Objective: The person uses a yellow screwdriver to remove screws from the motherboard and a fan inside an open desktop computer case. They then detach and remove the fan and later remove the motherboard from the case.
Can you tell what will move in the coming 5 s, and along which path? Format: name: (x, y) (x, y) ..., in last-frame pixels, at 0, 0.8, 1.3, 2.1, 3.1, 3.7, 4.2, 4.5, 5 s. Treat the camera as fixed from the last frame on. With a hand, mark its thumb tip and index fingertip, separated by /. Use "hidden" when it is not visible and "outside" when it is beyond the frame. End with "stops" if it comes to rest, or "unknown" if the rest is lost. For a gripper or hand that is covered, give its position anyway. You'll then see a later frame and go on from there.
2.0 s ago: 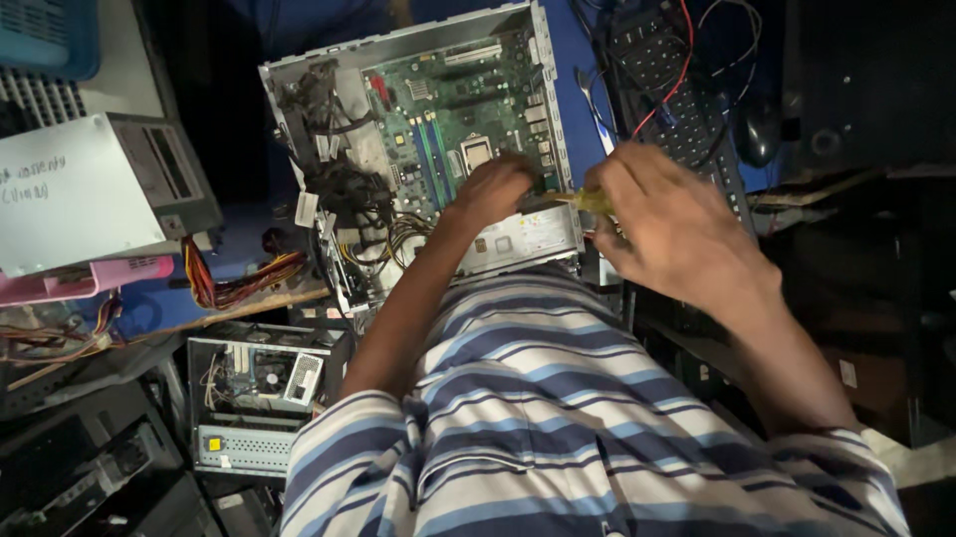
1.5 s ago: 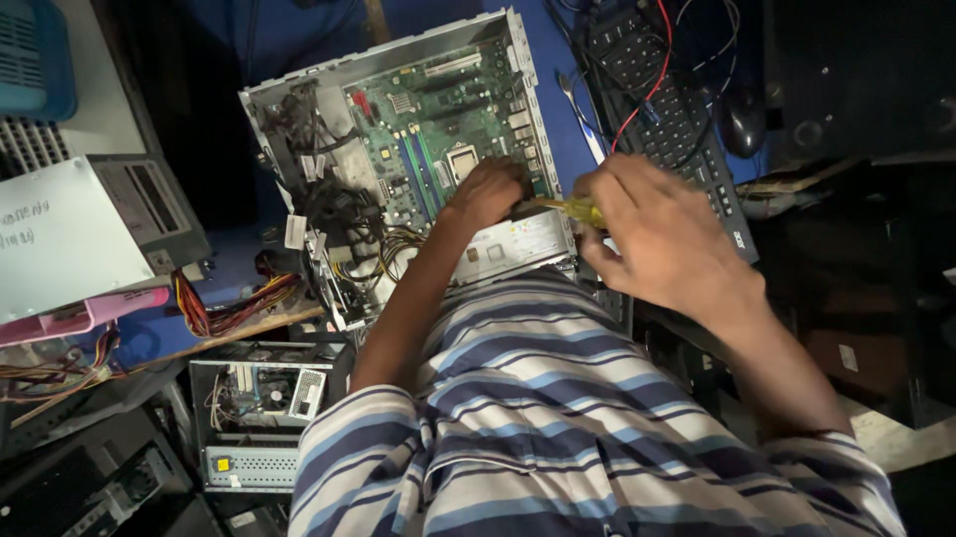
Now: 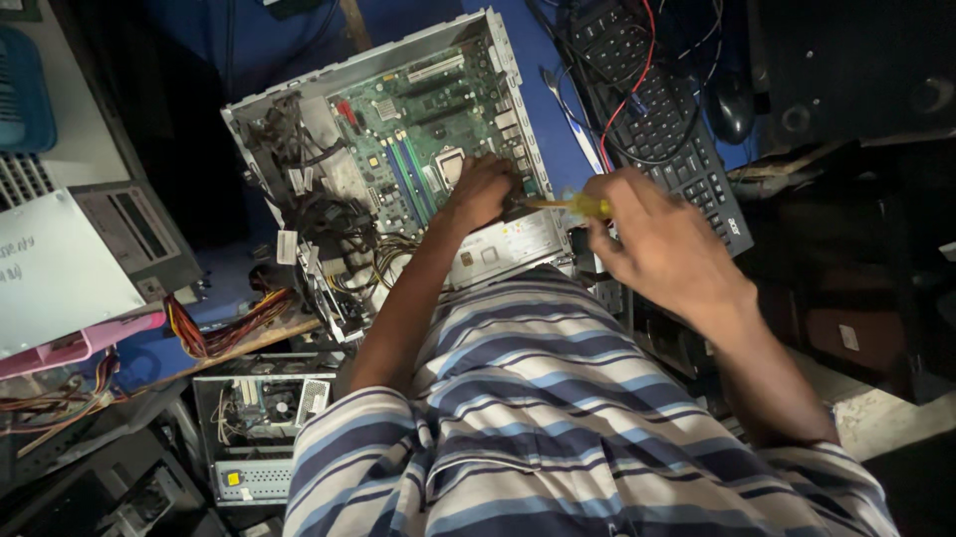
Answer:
yellow screwdriver: (577, 206) (663, 197) (796, 225) (768, 233) (465, 248) (455, 250) (450, 251) (448, 251) (416, 259)
left hand: (507, 199)/(517, 191) (508, 193)/(512, 189) (569, 166)/(581, 156) (410, 203)/(399, 177) (411, 269)/(401, 249) stops
right hand: (594, 229)/(600, 192) (695, 214)/(727, 166) (908, 293)/(901, 290) (938, 253)/(864, 266) (533, 220)/(541, 242) (514, 231)/(523, 249) (510, 233)/(526, 253) (506, 233)/(522, 253) (444, 262)/(472, 269)

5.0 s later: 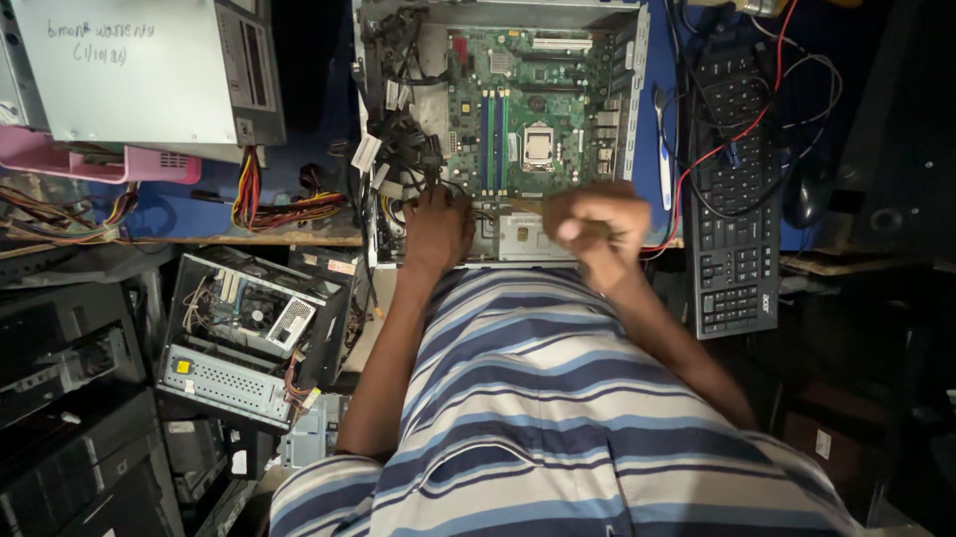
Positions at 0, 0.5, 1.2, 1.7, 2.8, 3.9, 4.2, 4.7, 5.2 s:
yellow screwdriver: (538, 207) (543, 234) (533, 223) (538, 205) (534, 220) (516, 206) (531, 192) stops
left hand: (468, 223)/(463, 206) (502, 232)/(509, 198) (500, 219)/(523, 208) (504, 218)/(516, 208) (510, 216)/(522, 197) (507, 211)/(511, 202) (507, 206)/(517, 182) (503, 214)/(512, 197) (505, 213)/(511, 197)
right hand: (569, 219)/(582, 238) (541, 255)/(566, 242) (528, 197)/(535, 231) (504, 194)/(518, 210) (498, 219)/(528, 236) (494, 230)/(505, 198) (500, 194)/(517, 200) (496, 208)/(501, 195) (494, 198)/(510, 206)

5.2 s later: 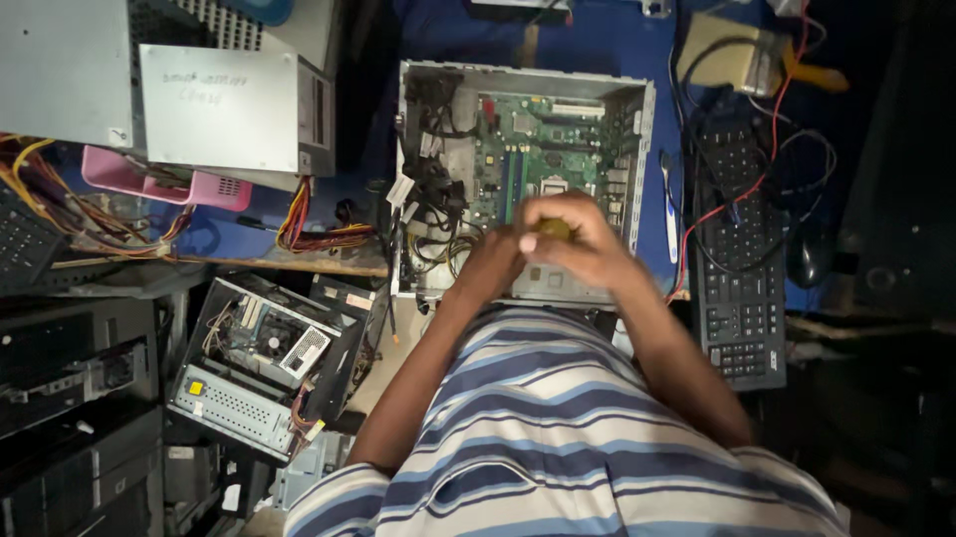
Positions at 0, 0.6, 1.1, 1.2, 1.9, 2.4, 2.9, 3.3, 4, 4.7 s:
yellow screwdriver: (551, 230) (545, 253) (540, 265) (544, 260) (554, 236) hidden hidden hidden (539, 228) (540, 234)
black cable with orange connector: (391, 276) (391, 276) (391, 276) (391, 276) (391, 276) (475, 270) (560, 263) (474, 229) (533, 156) (533, 156)
left hand: (524, 254)/(531, 240) (522, 255)/(529, 242) (421, 282)/(426, 271) (371, 284)/(372, 275) (321, 307)/(319, 303) (371, 300)/(368, 295) (522, 288)/(516, 283) (501, 258)/(499, 249) (508, 248)/(517, 235) (526, 249)/(539, 239)
right hand: (522, 236)/(535, 245) (520, 248)/(551, 271) (503, 250)/(526, 270) (506, 243)/(531, 266) (519, 220)/(541, 243) (662, 228)/(648, 232) (818, 308)/(803, 320) (612, 219)/(603, 236) (514, 239)/(523, 245) (528, 242)/(526, 237)

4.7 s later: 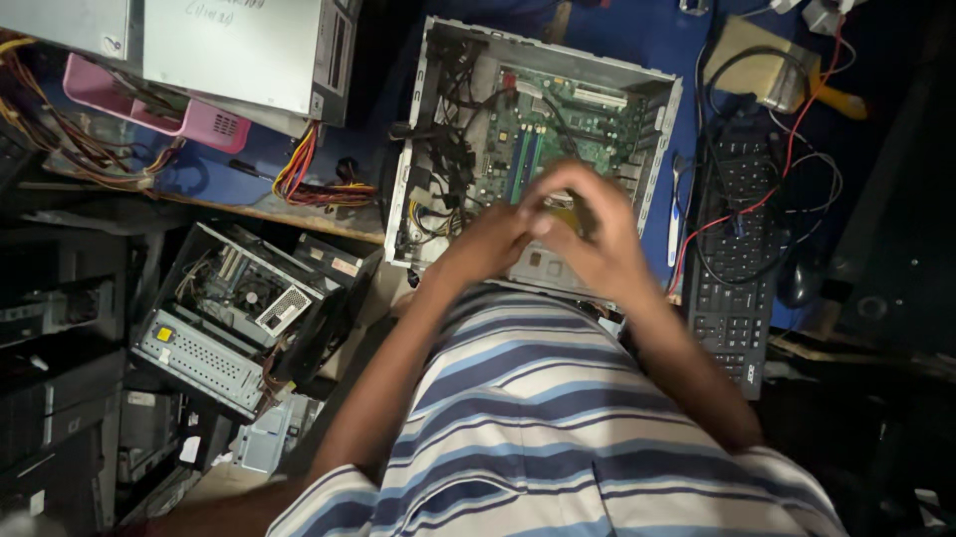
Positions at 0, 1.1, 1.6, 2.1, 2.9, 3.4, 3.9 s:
yellow screwdriver: (556, 218) (541, 217) hidden hidden (574, 231) (601, 235) (601, 231)
left hand: (531, 235)/(547, 226) (534, 224)/(541, 215) (525, 243)/(539, 208) (532, 243)/(528, 234) (496, 224)/(507, 212) (497, 229)/(504, 219) (546, 237)/(543, 224)
right hand: (543, 224)/(539, 219) (733, 316)/(592, 213) (543, 223)/(511, 231) (515, 247)/(540, 214) (580, 250)/(593, 218) (620, 246)/(643, 221) (622, 247)/(643, 213)

